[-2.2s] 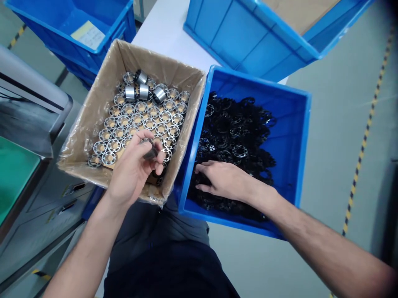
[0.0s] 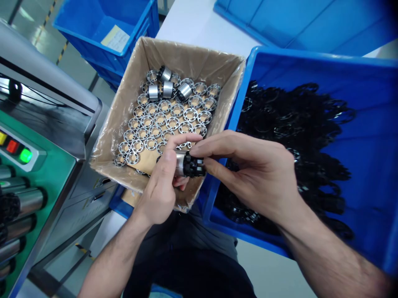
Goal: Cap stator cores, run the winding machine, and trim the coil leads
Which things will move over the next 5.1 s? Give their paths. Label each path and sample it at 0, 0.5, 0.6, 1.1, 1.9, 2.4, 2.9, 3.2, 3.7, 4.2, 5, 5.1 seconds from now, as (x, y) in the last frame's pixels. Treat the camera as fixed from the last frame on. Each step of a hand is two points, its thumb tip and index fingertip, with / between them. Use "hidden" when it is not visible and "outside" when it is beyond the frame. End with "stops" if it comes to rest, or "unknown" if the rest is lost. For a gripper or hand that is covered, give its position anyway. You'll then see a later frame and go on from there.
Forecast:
silver stator core: (180, 164) (179, 164) (179, 166) (146, 154) (180, 156) (183, 158) (183, 164) (183, 165) (184, 164) (183, 166) (148, 173) (148, 173)
black plastic end cap: hidden hidden hidden (221, 157) (196, 152) (191, 158) (193, 163) (193, 164) (194, 164) (193, 167) hidden hidden
left hand: (177, 142)/(195, 143) (184, 154)/(198, 145) (184, 155)/(200, 147) (168, 127)/(166, 151) (172, 139)/(193, 142) (180, 145)/(195, 149) (174, 148)/(197, 151) (178, 146)/(196, 134) (180, 147)/(201, 139) (181, 150)/(206, 141) (129, 156)/(134, 149) (129, 155)/(136, 150)
right hand: (200, 157)/(188, 160) (198, 161)/(186, 170) (197, 162)/(184, 170) (211, 153)/(221, 146) (188, 172)/(197, 140) (183, 176)/(194, 152) (181, 183)/(194, 160) (180, 190)/(192, 163) (181, 187)/(196, 166) (179, 187)/(194, 168) (233, 157)/(235, 142) (236, 155)/(235, 142)

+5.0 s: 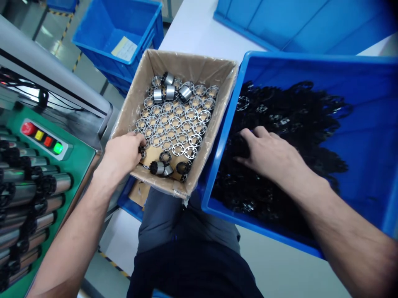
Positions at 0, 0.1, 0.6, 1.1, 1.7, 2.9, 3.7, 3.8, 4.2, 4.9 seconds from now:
silver stator core: hidden hidden (168, 132) (188, 139) (178, 150) (182, 152) (179, 146) (183, 145) (187, 152) (189, 160)
silver stator core: hidden hidden (173, 151) (189, 158) hidden hidden (175, 165) (183, 167) (183, 174) (159, 160)
handful of black end caps: hidden hidden hidden (235, 149) (226, 148) (208, 154) (216, 145) (217, 146) (213, 151) (218, 157)
left hand: (136, 151)/(141, 145) (137, 150)/(143, 146) (171, 154)/(169, 141) (195, 136)/(188, 146) (202, 154)/(191, 150) (178, 137)/(193, 131) (183, 130)/(189, 131) (187, 132)/(193, 135) (184, 135)/(200, 138) (201, 157)/(207, 144)
right hand: (234, 153)/(236, 138) (236, 151)/(235, 138) (228, 156)/(221, 141) (225, 157)/(223, 146) (197, 166)/(202, 145) (184, 168)/(185, 151) (198, 165)/(197, 142) (193, 172)/(201, 147) (184, 175)/(196, 150) (185, 176)/(209, 158)

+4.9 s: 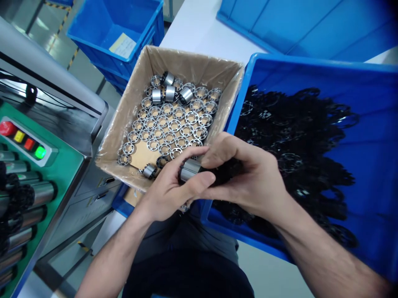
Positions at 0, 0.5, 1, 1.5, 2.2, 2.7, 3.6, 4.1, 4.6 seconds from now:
silver stator core: (190, 171) (163, 161) (145, 155) stops
silver stator core: (156, 169) (140, 160) (176, 154) (176, 159) (179, 163) (173, 160) (181, 156) (183, 161) (174, 183)
handful of black end caps: (224, 171) (220, 153) (218, 158) (213, 163) (219, 168) (222, 152) (197, 154) (191, 161) hidden
left hand: (204, 169)/(210, 153) (167, 166)/(156, 144) (171, 133)/(187, 147) (179, 152)/(191, 139) (183, 158)/(199, 141) (164, 135)/(187, 152) (174, 143)/(190, 140) (181, 148)/(199, 147) (165, 166)/(166, 147)
right hand: (185, 190)/(213, 172) (192, 181)/(201, 145) (185, 181)/(190, 148) (184, 172)/(179, 154) (181, 183)/(186, 158) (202, 161)/(203, 152) (188, 176)/(196, 146) (185, 178)/(188, 159) (237, 135)/(244, 114)

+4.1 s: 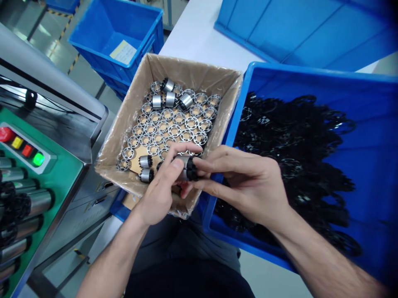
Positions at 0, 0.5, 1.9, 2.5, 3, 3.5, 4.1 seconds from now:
silver stator core: (185, 168) (175, 190) hidden hidden hidden hidden hidden
silver stator core: hidden hidden (174, 130) (197, 167) (188, 164) (183, 168) (189, 166)
silver stator core: hidden hidden (180, 152) (188, 188) hidden hidden (191, 191)
handful of black end caps: hidden (257, 131) (269, 128) (287, 124) (241, 158) (239, 167) (234, 175)
left hand: (183, 156)/(200, 154) (166, 172)/(167, 153) (185, 152)/(181, 135) (207, 150)/(209, 156) (222, 167)/(203, 162) (211, 179)/(199, 164) (180, 154)/(197, 154)
right hand: (187, 186)/(190, 168) (237, 140)/(244, 120) (262, 116)/(273, 118) (281, 120)/(279, 108) (224, 159)/(219, 144) (210, 181)/(216, 152) (198, 182)/(204, 164)

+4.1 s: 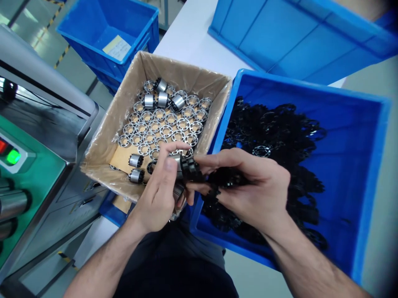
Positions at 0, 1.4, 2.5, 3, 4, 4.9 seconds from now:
silver stator core: (177, 167) (165, 169) (177, 169) (171, 176) (122, 163) (122, 163)
silver stator core: (178, 192) (167, 187) (174, 190) (174, 182) (172, 164) (180, 173)
handful of black end caps: (219, 177) (229, 178) (217, 181) (217, 185) (232, 170) (222, 178)
left hand: (168, 156)/(186, 155) (148, 145)/(177, 157) (171, 153)/(190, 162) (174, 161)/(186, 166) (174, 137)/(187, 161) (180, 160)/(199, 157)
right hand: (185, 184)/(190, 166) (186, 188)/(193, 160) (176, 187)/(181, 171) (181, 182)/(182, 178) (197, 171)/(206, 163) (192, 166)/(184, 165)

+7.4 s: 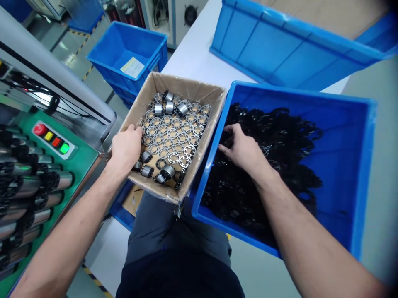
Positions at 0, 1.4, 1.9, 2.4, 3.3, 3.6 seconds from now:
silver stator core: hidden (181, 156) (185, 161) (169, 157) (181, 158) (181, 160)
handful of black end caps: (228, 138) (216, 155) (212, 161) (200, 148) (189, 157) (189, 159)
left hand: (135, 139)/(138, 136) (178, 141)/(191, 148) (181, 145)/(194, 141) (169, 135)/(178, 145) (180, 144)/(190, 144) (185, 147)/(193, 146)
right hand: (218, 146)/(221, 133) (195, 152)/(192, 150) (191, 156)/(186, 157) (201, 151)/(193, 149) (184, 170)/(188, 156) (183, 172)/(188, 160)

